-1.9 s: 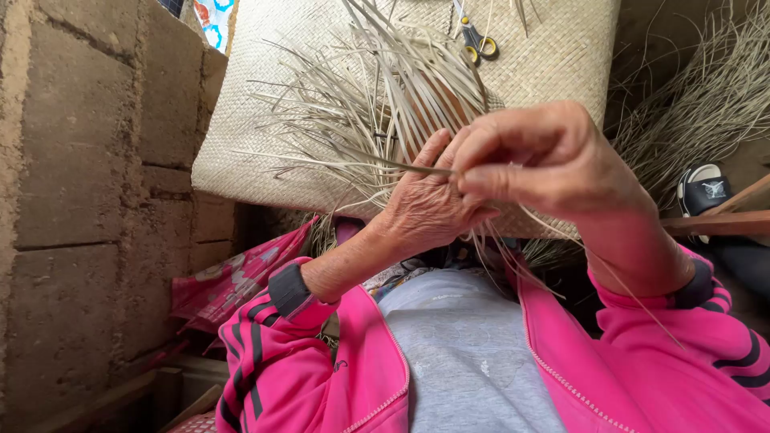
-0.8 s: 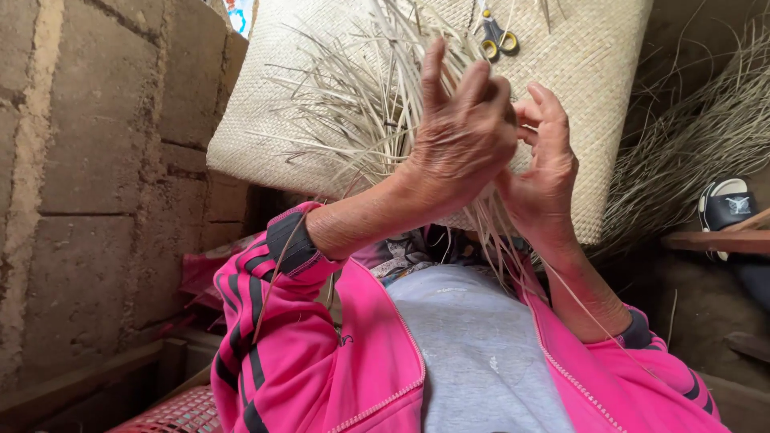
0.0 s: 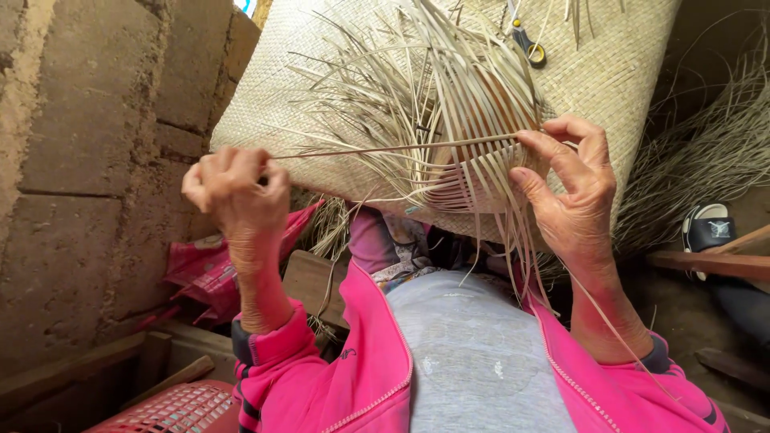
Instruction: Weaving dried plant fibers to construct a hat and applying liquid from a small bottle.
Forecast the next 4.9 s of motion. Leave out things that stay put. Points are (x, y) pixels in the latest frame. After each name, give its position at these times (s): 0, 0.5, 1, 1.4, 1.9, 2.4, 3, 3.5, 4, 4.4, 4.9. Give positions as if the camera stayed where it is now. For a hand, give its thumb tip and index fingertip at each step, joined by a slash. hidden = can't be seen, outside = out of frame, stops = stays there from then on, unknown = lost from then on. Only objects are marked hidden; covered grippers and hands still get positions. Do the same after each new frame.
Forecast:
partly woven straw hat: (475, 144) (472, 148) (488, 145) (487, 147) (482, 146) (477, 145) (481, 145) (481, 150) (485, 149) (493, 147) (492, 151)
left hand: (267, 165)/(270, 161) (413, 178)/(410, 183) (430, 164)/(426, 174) (377, 127)/(410, 149) (473, 152)/(468, 140) (410, 103)/(407, 104) (470, 152)/(465, 148) (308, 99)/(314, 110) (419, 133)/(442, 138) (444, 187)/(474, 148) (473, 156)/(474, 157)
right hand: (513, 168)/(524, 135) (478, 146)/(481, 129) (463, 154)/(466, 153) (477, 148)/(473, 153) (472, 153)/(472, 157) (468, 160)/(469, 170) (471, 155)/(470, 164) (502, 149)/(492, 133) (512, 143)/(510, 133) (507, 142)/(512, 137) (504, 144)/(509, 145)

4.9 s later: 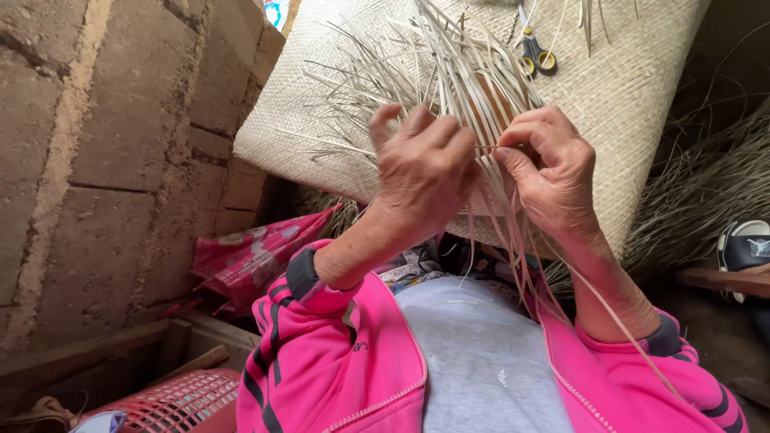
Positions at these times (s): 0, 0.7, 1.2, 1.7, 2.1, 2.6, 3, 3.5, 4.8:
partly woven straw hat: (481, 150) (472, 142) (483, 144) (472, 148) (467, 146) (465, 146) (468, 146) (478, 147) (458, 151)
left hand: (463, 154)/(462, 155) (350, 139)/(364, 112) (456, 148)/(431, 153) (443, 162)/(438, 161) (440, 160)/(431, 163) (437, 162)/(435, 168) (446, 161)/(442, 157) (446, 159)/(441, 161) (440, 159)/(433, 163)
right hand: (494, 144)/(499, 145) (544, 150)/(557, 136) (493, 176)/(547, 180) (496, 172)/(497, 150) (447, 172)/(467, 119) (457, 169)/(471, 122) (457, 169)/(478, 123) (519, 178)/(537, 137) (516, 103)/(465, 111)

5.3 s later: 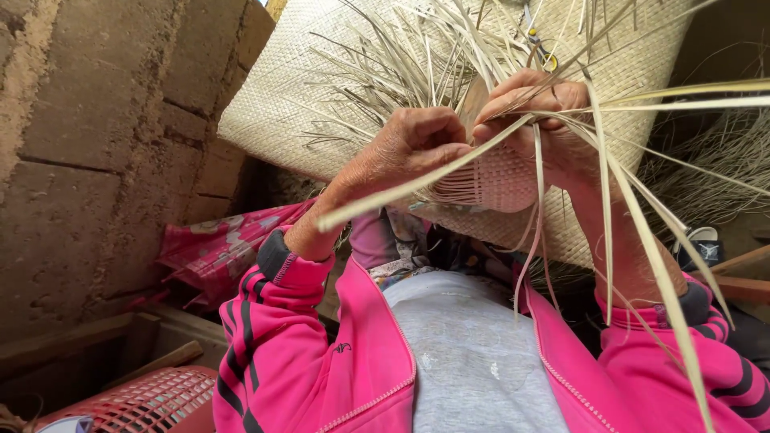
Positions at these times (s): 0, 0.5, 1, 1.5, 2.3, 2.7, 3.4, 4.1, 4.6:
left hand: (471, 152)/(458, 157) (476, 153)/(466, 150) (481, 154)/(460, 149) (488, 148)/(459, 152) (493, 148)/(452, 150) (491, 143)/(501, 83) (509, 146)/(516, 88) (511, 139)/(518, 87) (511, 139)/(510, 88)
right hand: (501, 130)/(488, 124) (536, 169)/(499, 140) (493, 145)/(491, 128) (500, 175)/(491, 161) (518, 143)/(508, 138) (516, 117)/(516, 95) (522, 151)/(512, 143) (515, 157)/(519, 153) (519, 160)/(529, 154)

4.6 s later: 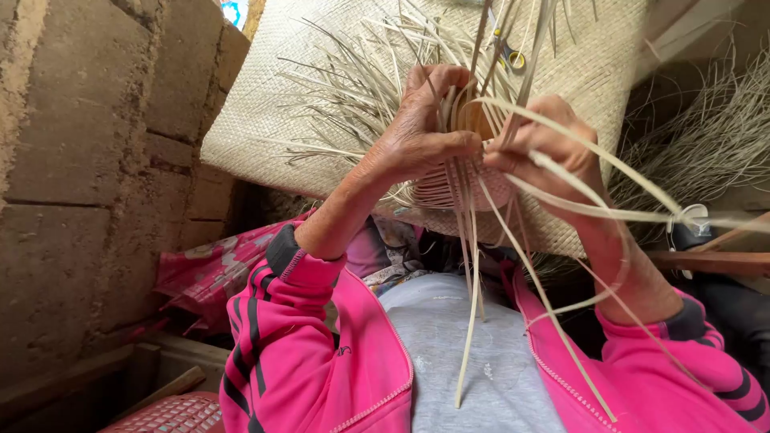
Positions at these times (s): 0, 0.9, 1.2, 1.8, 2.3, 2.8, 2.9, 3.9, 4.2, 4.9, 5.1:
left hand: (477, 141)/(471, 91) (480, 136)/(468, 82) (486, 142)/(467, 80) (489, 145)/(484, 84) (489, 147)/(479, 92) (486, 145)/(497, 116) (495, 148)/(494, 112) (482, 89)/(486, 82) (501, 142)/(496, 117) (511, 134)/(496, 115) (503, 130)/(498, 113)
right hand: (488, 160)/(496, 154) (486, 156)/(490, 138) (522, 146)/(542, 95) (501, 156)/(515, 116) (495, 157)/(499, 107) (496, 150)/(501, 118) (497, 151)/(490, 116) (550, 110)/(526, 89) (507, 132)/(507, 131) (514, 128)/(517, 129) (514, 157)/(510, 147)

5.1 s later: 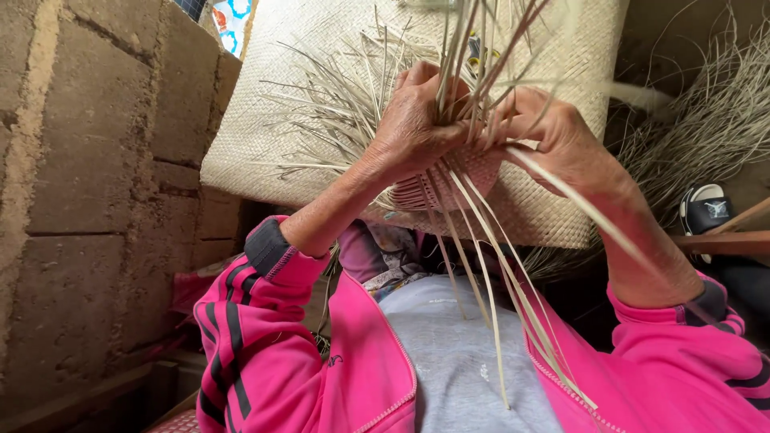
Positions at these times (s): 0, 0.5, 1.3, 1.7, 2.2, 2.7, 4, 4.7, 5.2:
left hand: (470, 127)/(464, 111) (494, 126)/(459, 110) (502, 120)/(496, 110) (455, 74)/(459, 77) (441, 57)/(442, 52) (380, 20)/(380, 31) (504, 198)/(488, 135) (502, 195)/(485, 134) (508, 163)/(515, 155)
right hand: (483, 153)/(476, 143) (495, 123)/(508, 116) (544, 87)/(528, 76) (459, 161)/(461, 111) (416, 105)/(421, 96) (462, 203)/(462, 189) (499, 148)/(487, 125) (497, 140)/(502, 140) (535, 89)/(542, 35)

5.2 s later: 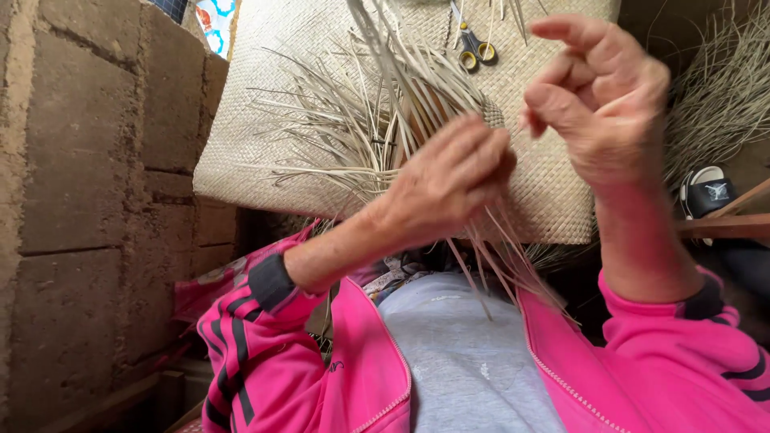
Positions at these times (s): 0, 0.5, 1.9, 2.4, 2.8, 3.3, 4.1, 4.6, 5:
partly woven straw hat: (440, 147) (440, 144) (426, 155) (427, 157) (430, 154) (421, 156) (431, 138) (436, 139) (431, 130)
left hand: (499, 170)/(505, 162) (494, 121)/(495, 113) (394, 167)/(390, 166) (393, 170)/(389, 174) (395, 165)/(396, 156) (397, 165)/(397, 146) (410, 160)/(380, 123) (415, 160)/(375, 124) (410, 158)/(370, 125)
right hand: (522, 97)/(527, 40) (466, 169)/(510, 96) (469, 163)/(467, 139) (512, 193)/(518, 203) (487, 161)/(490, 134) (381, 133)/(394, 137) (484, 148)/(492, 118) (506, 75)/(516, 69) (487, 20)/(473, 16)

